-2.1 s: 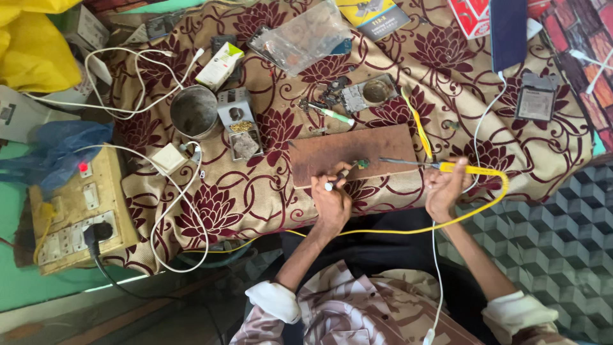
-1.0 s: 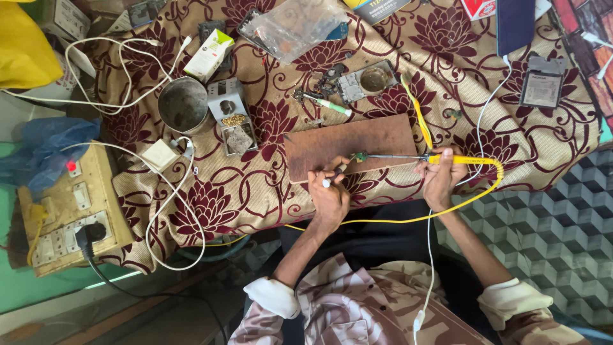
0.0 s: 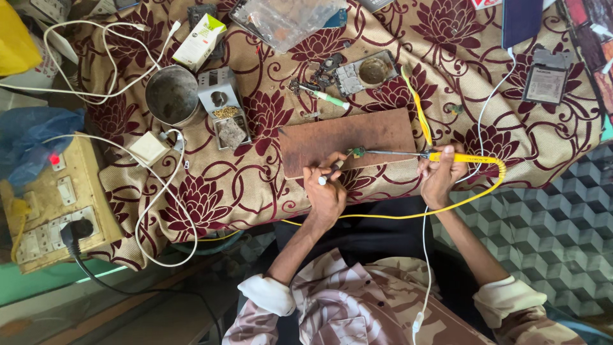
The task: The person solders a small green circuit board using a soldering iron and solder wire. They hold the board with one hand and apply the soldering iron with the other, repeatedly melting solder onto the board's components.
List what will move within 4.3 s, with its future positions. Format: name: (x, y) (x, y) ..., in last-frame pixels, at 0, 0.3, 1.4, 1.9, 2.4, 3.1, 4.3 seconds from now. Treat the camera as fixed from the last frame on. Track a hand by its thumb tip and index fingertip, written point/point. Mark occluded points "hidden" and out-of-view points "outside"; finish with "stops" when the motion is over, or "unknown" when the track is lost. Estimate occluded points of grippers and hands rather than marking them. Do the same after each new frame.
yellow soldering iron: (434, 156) (433, 157) (432, 158) (432, 161) (420, 166) (411, 159) (409, 146)
right hand: (450, 149)/(437, 155) (451, 149)/(437, 154) (445, 148)/(437, 159) (441, 152)/(439, 158) (423, 157)/(427, 163) (410, 150)/(417, 157) (410, 136)/(418, 148)

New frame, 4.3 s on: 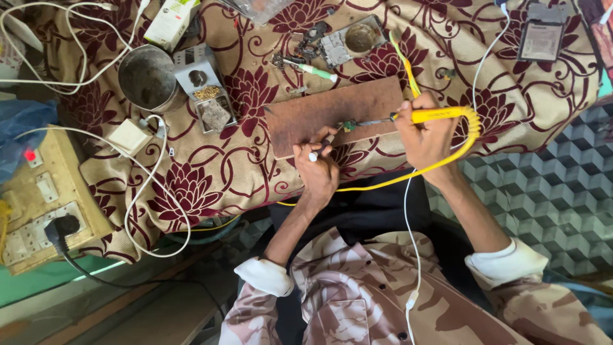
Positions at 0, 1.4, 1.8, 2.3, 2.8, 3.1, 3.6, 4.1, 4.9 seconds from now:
yellow soldering iron: (402, 117) (412, 139) (410, 127) (416, 135) (413, 135) (418, 136) (415, 135) (417, 133) (418, 129)
left hand: (321, 157)/(323, 150) (322, 144)/(322, 141) stops
right hand: (403, 106)/(411, 118) (420, 132)/(416, 133) (418, 122)/(415, 124) (427, 130)/(421, 130) (424, 130)/(418, 130) (432, 129)/(425, 129) (427, 126)/(420, 128) (430, 122)/(421, 127) (433, 117)/(424, 125)

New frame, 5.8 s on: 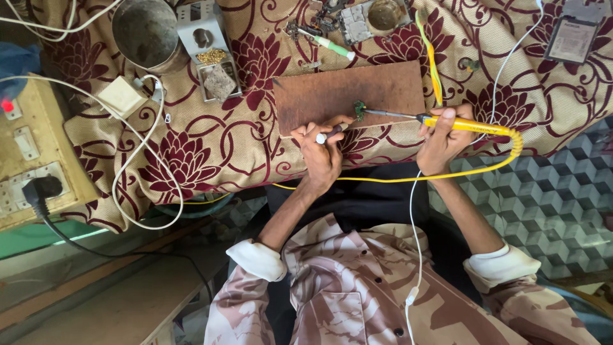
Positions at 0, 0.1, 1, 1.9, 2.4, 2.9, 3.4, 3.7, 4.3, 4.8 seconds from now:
yellow soldering iron: (430, 121) (431, 120) (407, 103) (415, 90) (452, 78) (429, 18) (434, 18) (423, 19) (434, 97) (423, 112)
small screwdriver with white cap: (335, 130) (336, 130) (336, 132) (335, 132) (331, 129) (328, 128) (327, 128) (327, 127) (321, 125) (320, 129)
left hand: (329, 132)/(329, 129) (330, 133)/(333, 132) (330, 130)/(328, 129) (331, 132)/(330, 131) (325, 136)/(323, 128) (322, 134)/(319, 123) (326, 131)/(322, 125) (324, 127)/(321, 123) (318, 127)/(315, 123) (318, 128)/(314, 127)
right hand: (449, 109)/(437, 116) (449, 108)/(437, 116) (410, 90)/(419, 108) (418, 72)/(429, 94) (462, 70)/(462, 79) (420, 8)/(423, 10) (433, 5)/(434, 23) (417, 13)/(417, 18) (453, 92)/(436, 93) (436, 103)/(425, 107)

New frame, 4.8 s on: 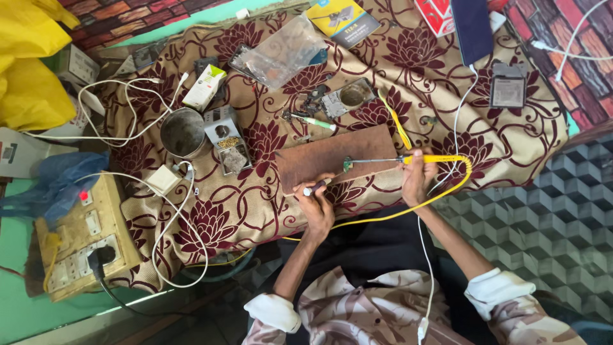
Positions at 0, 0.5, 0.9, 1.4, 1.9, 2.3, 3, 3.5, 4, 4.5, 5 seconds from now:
yellow soldering iron: (409, 160) (409, 159) (410, 161) (413, 164) (411, 165) (392, 154) (375, 165) (406, 169) (413, 174) (418, 168) (413, 167)
right hand: (418, 151)/(411, 155) (416, 153)/(410, 159) (418, 155)/(412, 160) (421, 157)/(414, 161) (417, 155)/(416, 164) (395, 146)/(402, 157) (370, 157)/(379, 166) (415, 163)/(415, 164) (423, 169)/(419, 172) (430, 163)/(422, 164) (423, 163)/(416, 161)

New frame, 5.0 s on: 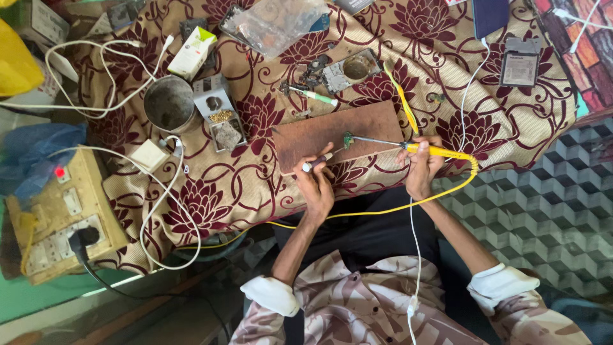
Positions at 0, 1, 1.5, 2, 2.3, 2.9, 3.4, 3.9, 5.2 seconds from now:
yellow soldering iron: (413, 148) (409, 149) (417, 148) (411, 150) (410, 150) (410, 149) (408, 149) (407, 149) (396, 154)
left hand: (319, 162)/(314, 159) (319, 163)/(315, 159) (320, 166)/(317, 162) (319, 167)/(317, 164) (318, 169)/(313, 167) (316, 169)/(313, 169) (321, 170)/(318, 167) (319, 175)/(318, 171) (318, 171)/(317, 165)
right hand: (424, 143)/(416, 142) (421, 146)/(415, 148) (429, 144)/(422, 144) (423, 144)/(417, 146) (421, 144)/(416, 146) (422, 142)/(416, 146) (420, 141)/(414, 146) (420, 142)/(414, 146) (399, 147)/(404, 152)

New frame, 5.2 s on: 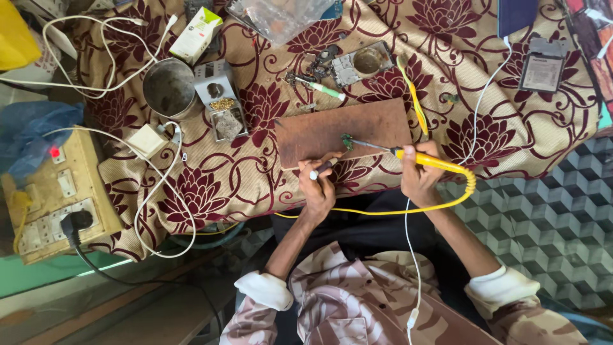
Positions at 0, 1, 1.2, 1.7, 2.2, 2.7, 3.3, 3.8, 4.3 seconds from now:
yellow soldering iron: (402, 154) (381, 140) (380, 140) (379, 138) (385, 134) (405, 139) (423, 145) (421, 151) (421, 152)
small screwdriver with white cap: (328, 165) (325, 163) (327, 165) (333, 165) (321, 155) (325, 150) (328, 156) (332, 161) (332, 161)
left hand: (320, 167)/(319, 161) (320, 164)/(318, 159) (321, 165)/(320, 161) (327, 171)/(330, 164) (318, 157)/(316, 151) (318, 160)/(317, 146) (322, 163)/(324, 154) stops
right hand: (406, 147)/(411, 153) (377, 130)/(390, 142) (377, 130)/(390, 141) (375, 128)/(390, 141) (381, 128)/(387, 140) (410, 128)/(415, 137) (440, 137)/(429, 141) (436, 143)/(427, 147) (436, 144)/(426, 147)

